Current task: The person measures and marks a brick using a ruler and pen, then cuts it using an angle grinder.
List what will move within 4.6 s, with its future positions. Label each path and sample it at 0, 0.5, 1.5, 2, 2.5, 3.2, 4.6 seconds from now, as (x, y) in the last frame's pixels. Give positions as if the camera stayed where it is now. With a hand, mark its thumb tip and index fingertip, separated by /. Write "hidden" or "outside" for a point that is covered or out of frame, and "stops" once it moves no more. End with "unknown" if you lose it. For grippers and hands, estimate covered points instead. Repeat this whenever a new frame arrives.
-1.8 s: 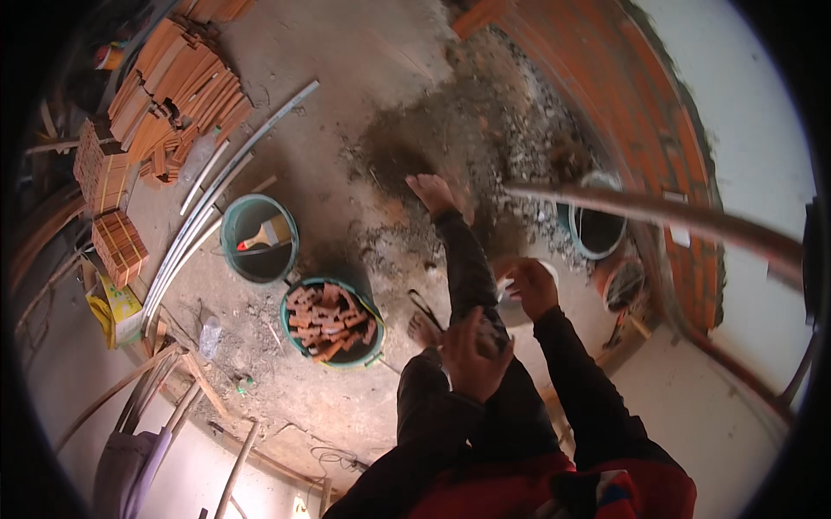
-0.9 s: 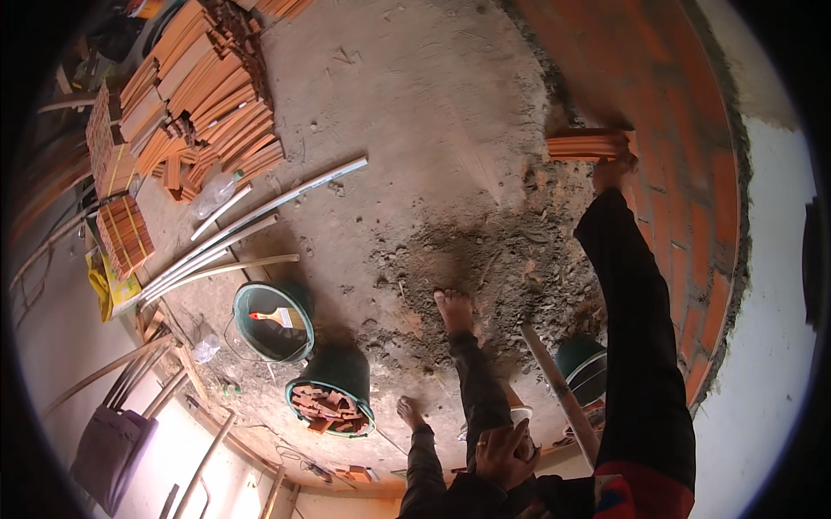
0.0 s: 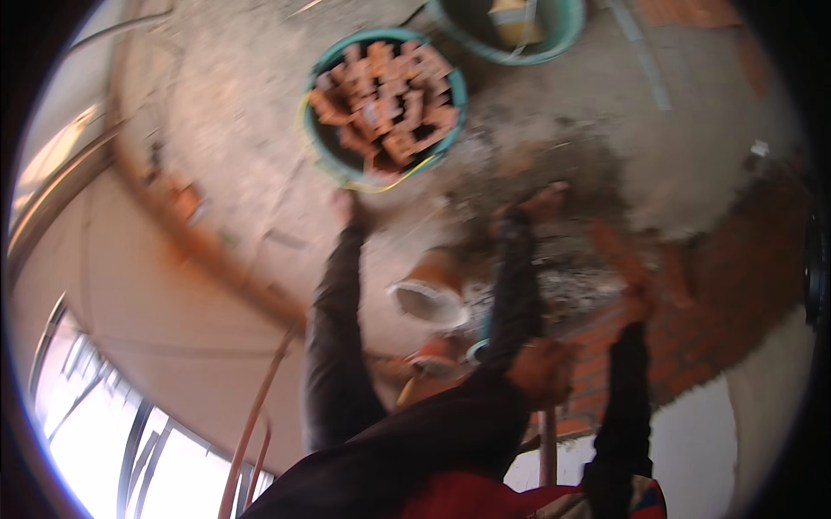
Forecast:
long terracotta brick tile: (618, 253) (358, 338) (524, 215) (538, 233) (329, 252) (179, 275) (185, 206)
tape measure: (430, 357) (327, 337) (504, 257) (543, 276) (343, 304) (191, 291) (185, 226)
black and white pen: hidden hidden outside (697, 4) outside (248, 149) (160, 191)
translucent pen cap: hidden hidden hidden hidden hidden (246, 138) (158, 195)
left hand: (563, 376)/(573, 348) (296, 330)/(359, 300) (520, 276)/(506, 254) (557, 295)/(548, 267) (337, 343)/(359, 279) (185, 301)/(194, 275) (179, 229)/(185, 217)
right hand: (634, 280)/(629, 276) (434, 394)/(417, 396) outside (696, 36)/(701, 33) (652, 221)/(660, 229) (257, 166)/(269, 177) (165, 196)/(171, 191)

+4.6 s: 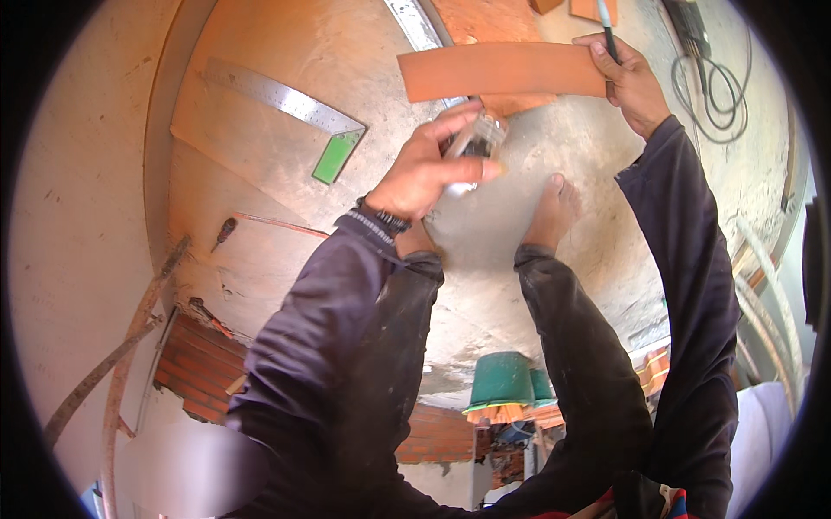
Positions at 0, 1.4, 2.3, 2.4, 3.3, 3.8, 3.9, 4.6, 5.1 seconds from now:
long terracotta brick tile: (504, 69) (531, 83) (531, 57) (525, 58) (517, 78) (502, 70) (503, 62) (522, 69) (521, 85)
tape measure: (473, 148) (434, 181) (412, 180) (410, 180) (453, 203) (386, 144) (351, 109) (315, 64) (315, 64)
black and white pen: (609, 39) outside (615, 32) (615, 35) (518, 140) (541, 52) (543, 56) (547, 76) (529, 99)
try square with green handle: (322, 118) (322, 118) (322, 118) (322, 118) (322, 118) (322, 118) (322, 118) (325, 112) (310, 167)
translucent pen cap: (604, 12) outside (611, 8) (612, 12) (484, 125) (510, 48) (513, 48) (521, 63) (503, 89)
left hand: (490, 166)/(492, 120) (451, 195)/(456, 161) (433, 188)/(434, 158) (433, 189)/(432, 158) (476, 214)/(468, 175) (413, 159)/(385, 121) (382, 114)/(345, 82) (356, 147)/(320, 132) (349, 193)/(327, 179)
right hand: (587, 42)/(573, 45) (470, 20)/outside (597, 27)/(588, 45) (595, 31)/(585, 48) (507, 164)/(502, 143) (556, 88)/(543, 40) (551, 91)/(550, 42) (540, 119)/(572, 80) (518, 134)/(553, 81)

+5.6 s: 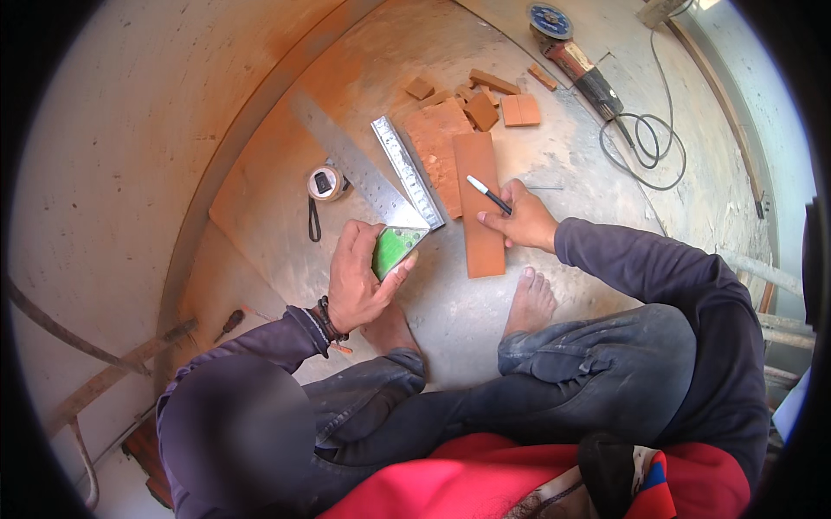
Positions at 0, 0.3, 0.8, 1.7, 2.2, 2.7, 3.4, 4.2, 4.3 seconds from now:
long terracotta brick tile: (479, 205) (466, 206) (470, 168) (448, 189) (393, 203) stops
black and white pen: (493, 197) (502, 197) (511, 201) (515, 196) (520, 190) (522, 193) (518, 195) (536, 192) (538, 191)
try square with green handle: (390, 206) (400, 200) (453, 176) (483, 162) (488, 162) (492, 166) (494, 172) stops
translucent pen cap: (475, 183) (496, 175) (514, 181) (517, 172) (524, 166) (528, 170) (519, 170) (537, 173) (540, 173)
left hand: (407, 261)/(386, 230) (416, 261)/(394, 229) (458, 241)/(441, 201) (425, 238)/(428, 172) (473, 223)/(463, 150) (474, 221)/(473, 147) (468, 220)/(476, 149) (462, 231)/(482, 159) (462, 231)/(483, 159)
right hand: (481, 215)/(506, 202) (475, 217)/(491, 216) (501, 197)/(482, 209) (487, 204)/(489, 200) (490, 195)/(499, 184) (493, 195)/(501, 184) (487, 203)/(492, 193) (523, 191)/(512, 196) (527, 191)/(514, 196)

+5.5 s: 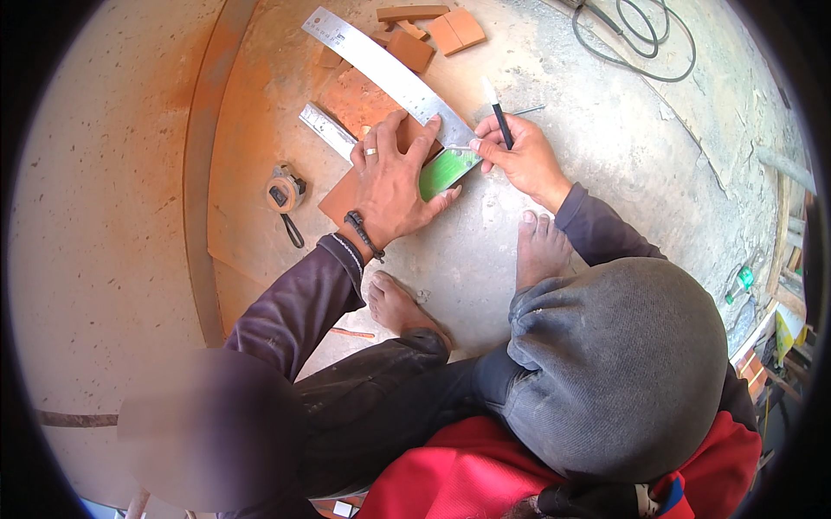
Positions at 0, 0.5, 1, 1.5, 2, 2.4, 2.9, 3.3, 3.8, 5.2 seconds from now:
long terracotta brick tile: (340, 202) (340, 202) (340, 202) (340, 202) (340, 202) (340, 202) (340, 202) (343, 200) (399, 172) (398, 111)
tape measure: (284, 191) (284, 191) (284, 191) (284, 191) (284, 191) (284, 191) (284, 191) (284, 191) (284, 191) (332, 215)
black and white pen: (501, 122) (497, 119) (495, 118) (499, 116) (497, 120) (511, 114) (509, 155) (545, 142) (625, 132) (521, 102)
try square with green handle: (440, 119) (441, 117) (440, 117) (445, 120) (445, 119) (456, 107) (444, 148) (484, 122) (572, 104) (577, 150)
translucent pen cap: (491, 91) (486, 86) (483, 86) (486, 84) (485, 91) (502, 85) (493, 124) (534, 105) (617, 102) hidden
left hand: (447, 191)/(438, 122) (442, 188)/(436, 118) (441, 185)/(436, 117) (440, 186)/(436, 118) (441, 185)/(436, 119) (452, 187)/(426, 120) (291, 214)/(295, 208) (332, 206)/(311, 180) (389, 189)/(402, 199) (345, 224)/(332, 198)
right hand: (471, 144)/(474, 137) (468, 141)/(471, 136) (465, 139)/(469, 136) (471, 134)/(473, 136) (472, 137)/(474, 139) (490, 134)/(487, 130) (492, 178)/(494, 175) (525, 153)/(524, 152) (608, 132)/(611, 128) (475, 126)/(476, 110)

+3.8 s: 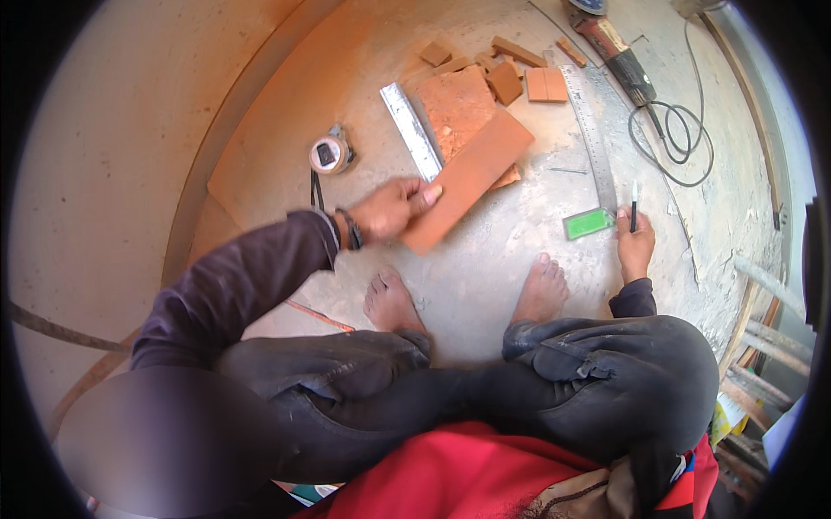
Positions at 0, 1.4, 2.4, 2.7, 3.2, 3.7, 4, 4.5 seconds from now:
long terracotta brick tile: (469, 178) (473, 127) (473, 127) (473, 127) (473, 129) (468, 132) (474, 131) (499, 130)
tape measure: (331, 153) (369, 195) (588, 167) (589, 156) (577, 159) stops
black and white pen: (634, 214) (584, 163) (584, 147) (585, 138) (571, 139) (576, 136) (571, 124) (570, 129)
try square with green handle: (601, 178) (592, 217) stops
translucent pen cap: (635, 188) hidden (560, 135) (563, 126) (544, 126) (550, 122) (545, 112) (545, 116)
left hand: (441, 191)/(440, 206) (381, 208)/(370, 179) (378, 131)/(380, 147) (389, 129)/(383, 141) (398, 119)/(398, 107) (400, 138)/(391, 121) (406, 136)/(400, 111) (497, 141)/(485, 134)
right hand: (620, 210)/(622, 207) (545, 166)/(544, 155) (586, 195)/(580, 151) (592, 187)/(583, 141) (577, 189)/(567, 144) (580, 182)/(568, 145) (577, 171)/(567, 136) (577, 181)/(566, 137)

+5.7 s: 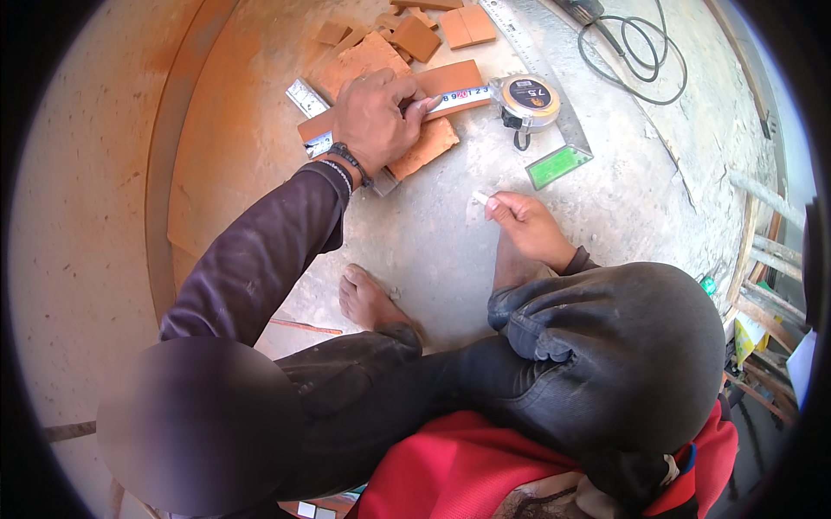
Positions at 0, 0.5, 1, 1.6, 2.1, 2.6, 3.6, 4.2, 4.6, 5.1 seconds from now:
tape measure: (528, 101) (528, 101) (516, 105) (484, 134) (529, 114) (525, 91) stops
black and white pen: (495, 205) (556, 207) (576, 133) (557, 138) (572, 94) (555, 62) (607, 127) (515, 141) stops
translucent pen cap: (480, 197) (469, 221) stops
right hand: (489, 208)/(489, 216) (552, 203)/(514, 188) (532, 113)/(519, 102) (495, 155)/(524, 119) (537, 96)/(542, 81) (527, 64)/(522, 64) (549, 104)/(546, 80) (497, 137)/(504, 130) stops

